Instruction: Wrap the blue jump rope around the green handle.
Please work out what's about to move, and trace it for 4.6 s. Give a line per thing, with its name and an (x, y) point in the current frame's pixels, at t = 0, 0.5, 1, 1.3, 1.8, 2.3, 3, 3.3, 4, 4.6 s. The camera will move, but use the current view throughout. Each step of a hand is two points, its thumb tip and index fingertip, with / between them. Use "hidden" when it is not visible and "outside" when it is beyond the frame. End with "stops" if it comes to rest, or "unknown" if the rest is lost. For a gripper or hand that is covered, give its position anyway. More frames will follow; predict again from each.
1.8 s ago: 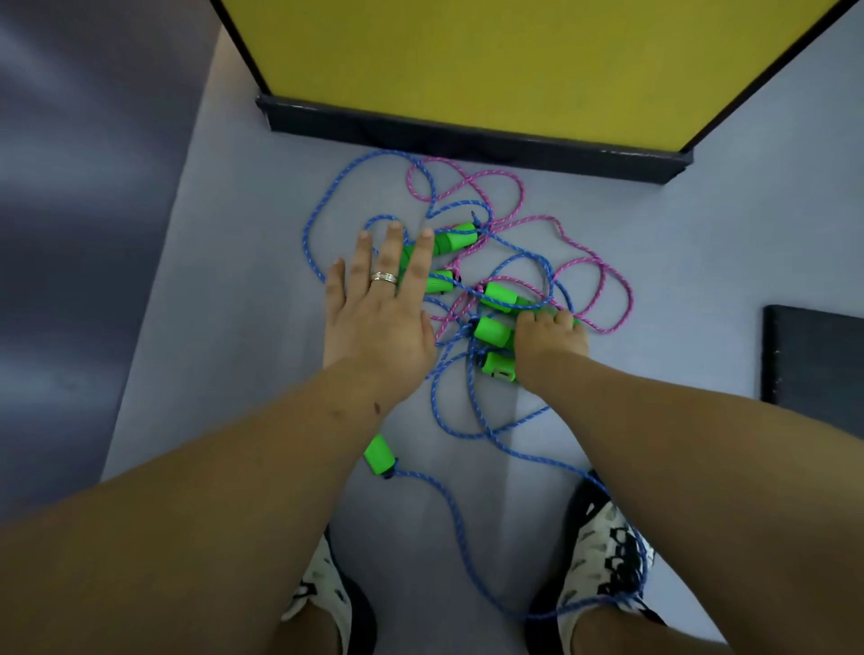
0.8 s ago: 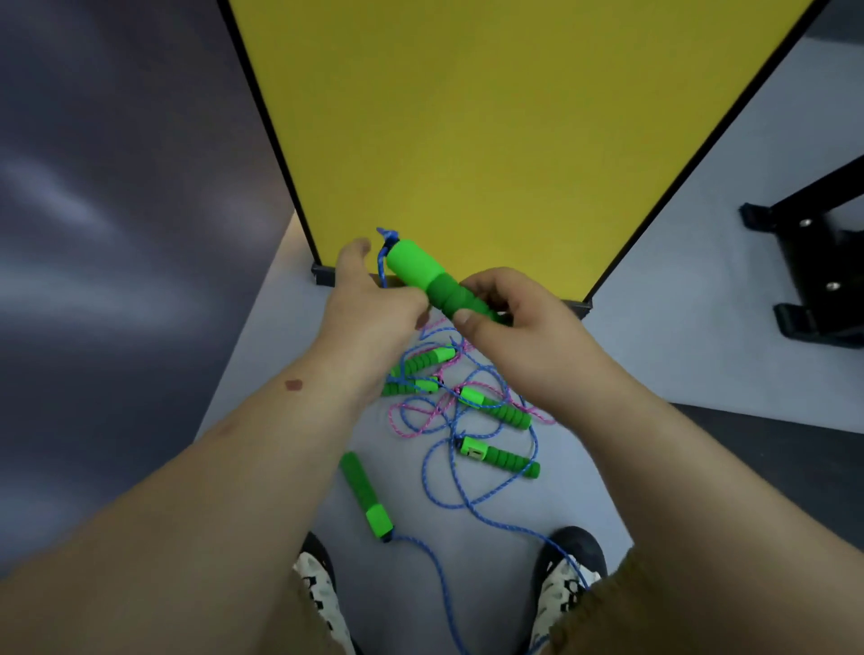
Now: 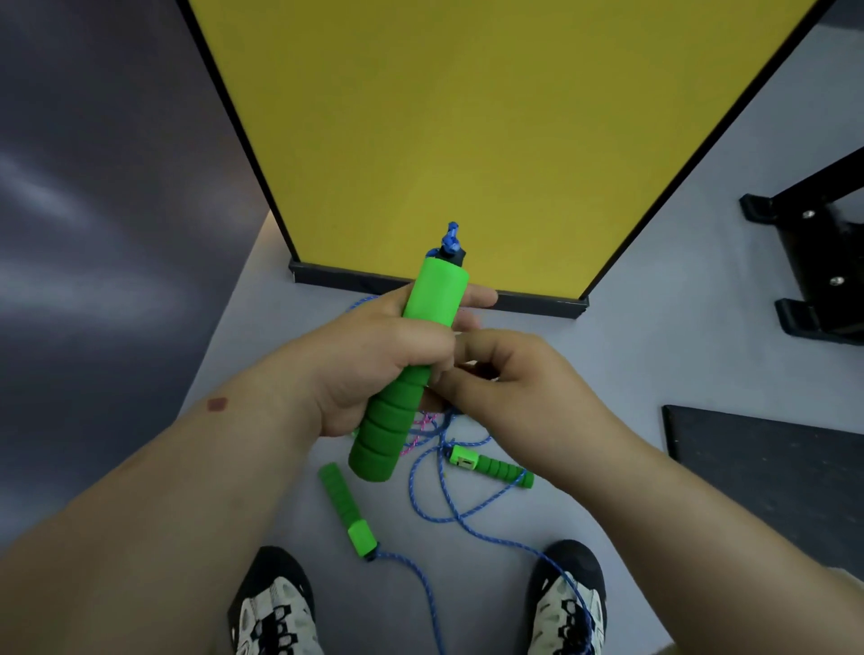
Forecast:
left hand: (444, 368)/(500, 313) (451, 353)/(456, 354) (464, 340)/(468, 347) (461, 348)/(466, 354) (461, 338)/(471, 347) (459, 345)/(462, 351) (459, 343)/(462, 349) (459, 346)/(460, 350) (456, 346)/(458, 349) (458, 346)/(459, 342)
right hand: (437, 370)/(424, 377) (511, 284)/(496, 295) (486, 305)/(476, 305) (547, 262)/(537, 261) (470, 316)/(459, 310) (544, 269)/(541, 268) (527, 276)/(516, 292) (512, 284)/(503, 296) (541, 272)/(533, 283) (506, 295)/(496, 303)

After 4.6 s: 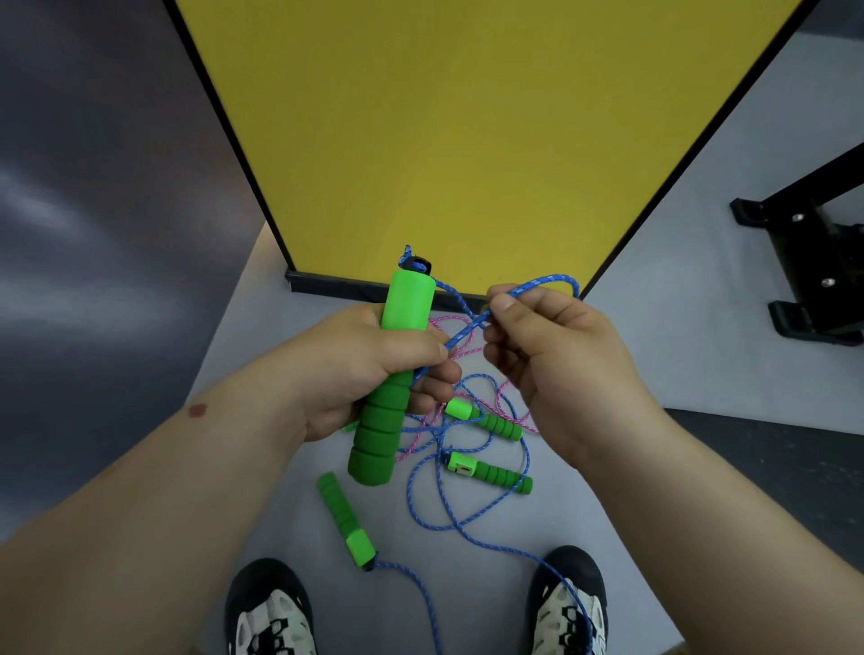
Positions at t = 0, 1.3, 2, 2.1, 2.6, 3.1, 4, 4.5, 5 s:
right hand: (496, 301)/(486, 309) (533, 271)/(523, 284) (533, 274)/(525, 282) (543, 266)/(534, 277) (485, 304)/(478, 327) (485, 301)/(471, 320) (469, 319)/(455, 334) (539, 270)/(527, 283) (495, 300)/(484, 310)

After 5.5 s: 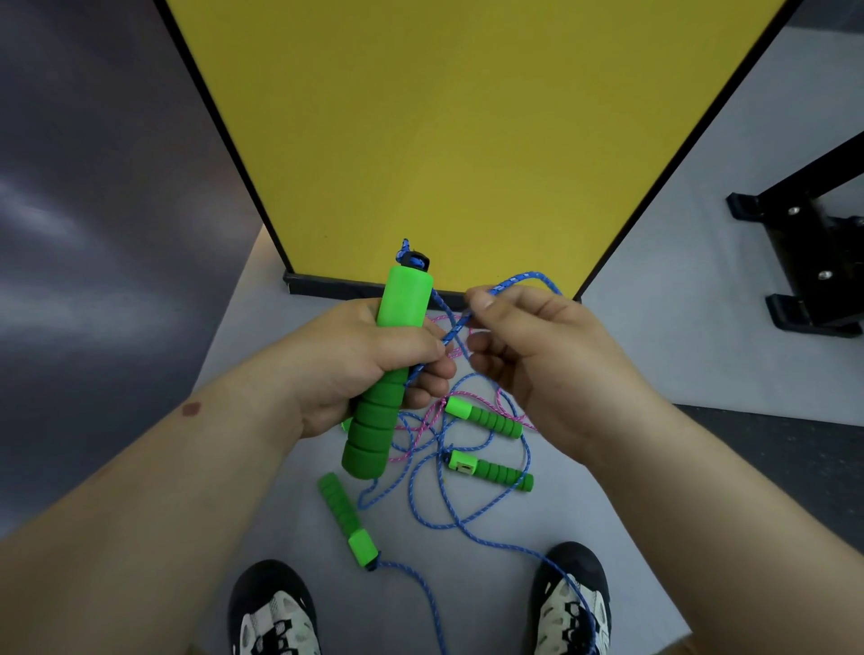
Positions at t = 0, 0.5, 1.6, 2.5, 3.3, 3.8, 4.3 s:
right hand: (475, 302)/(473, 316) (525, 268)/(520, 281) (466, 312)/(465, 323) (464, 320)/(457, 322) (471, 315)/(467, 321) (471, 309)/(473, 316) (519, 284)/(518, 293)

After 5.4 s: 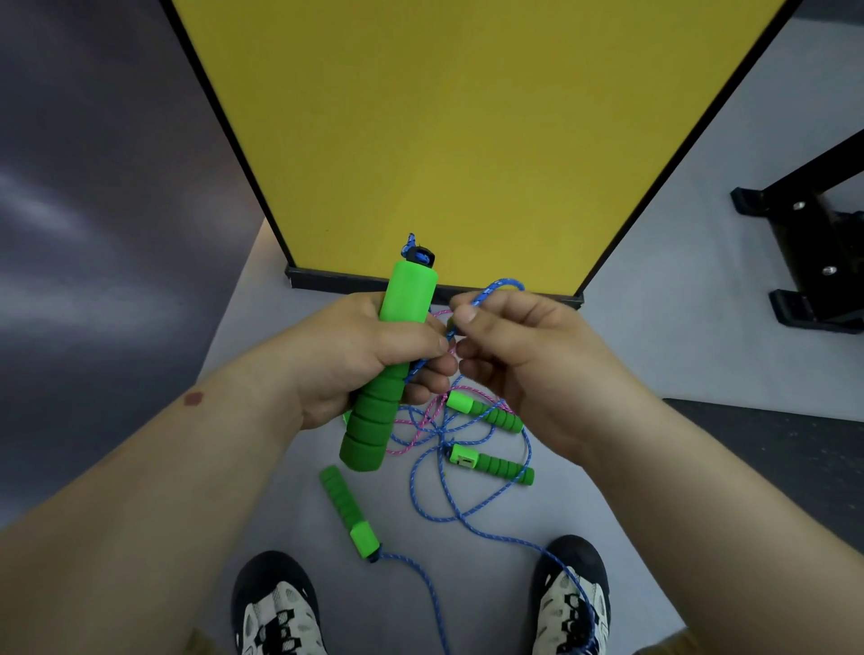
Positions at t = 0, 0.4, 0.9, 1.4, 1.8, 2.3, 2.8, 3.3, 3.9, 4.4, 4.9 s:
right hand: (460, 315)/(456, 319) (516, 275)/(513, 283) (463, 312)/(458, 321) (500, 276)/(509, 293) (502, 283)/(495, 304) (464, 306)/(462, 320) (523, 263)/(526, 284) (480, 297)/(473, 299) (461, 311)/(452, 316) (521, 266)/(518, 275) (498, 285)/(495, 294)

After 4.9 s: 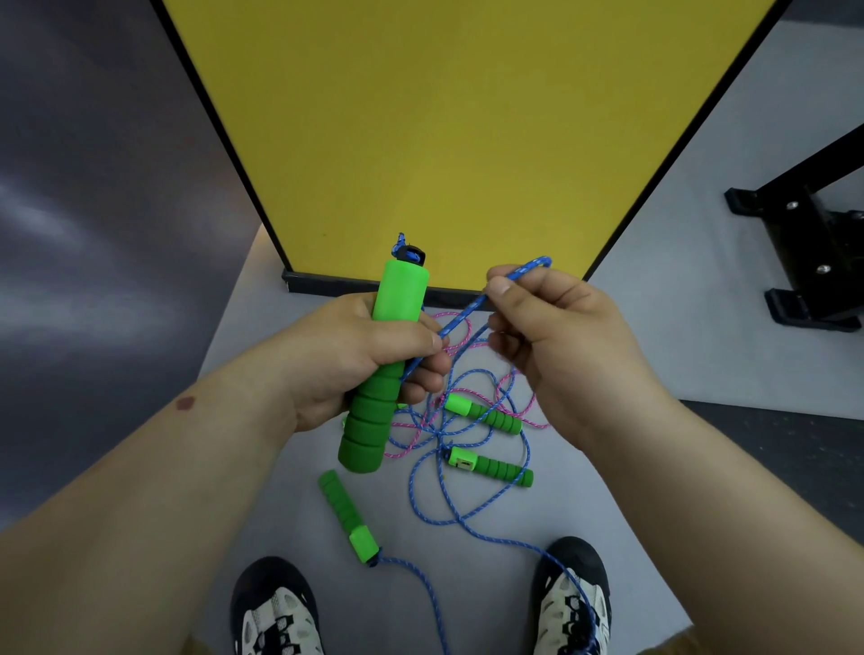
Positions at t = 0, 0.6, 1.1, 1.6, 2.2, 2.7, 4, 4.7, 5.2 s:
right hand: (493, 287)/(490, 296) (465, 305)/(462, 312) (487, 284)/(485, 293) (515, 268)/(510, 273) (479, 295)/(478, 302) (463, 307)/(460, 314) (516, 265)/(512, 274) (525, 258)/(519, 264) (483, 292)/(480, 303)

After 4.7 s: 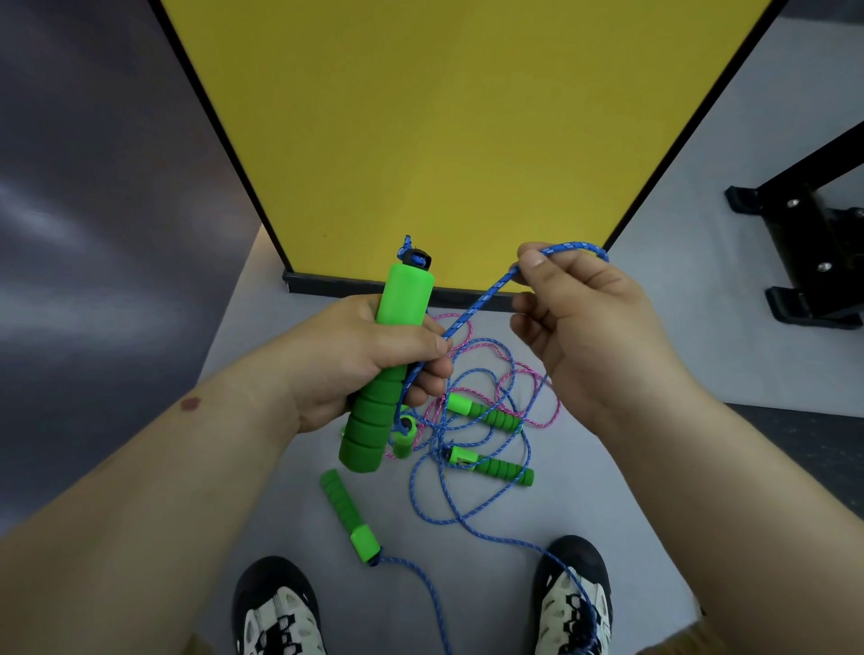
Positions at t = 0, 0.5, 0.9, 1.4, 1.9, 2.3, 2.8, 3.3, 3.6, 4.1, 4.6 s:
blue jump rope with green handles: (386, 367) (384, 367) (388, 370) (383, 368) (388, 369) (386, 373) (387, 374) (381, 400) (384, 401) (380, 359) (376, 356)
left hand: (446, 349)/(447, 352) (444, 347)/(445, 349) (447, 354)/(447, 353) (440, 350)/(441, 348) (446, 352)/(446, 350) (446, 360)/(443, 357) (455, 365)/(445, 357) (436, 384)/(464, 352) (428, 415)/(437, 388) (394, 375)/(441, 297) (392, 366)/(458, 297)
right hand: (523, 257)/(517, 263) (481, 291)/(479, 302) (506, 264)/(498, 275) (518, 261)/(513, 261) (464, 306)/(462, 320) (528, 251)/(522, 262) (467, 303)/(461, 307) (528, 243)/(525, 247) (557, 228)/(550, 232) (448, 321)/(451, 311) (511, 314)/(504, 318)

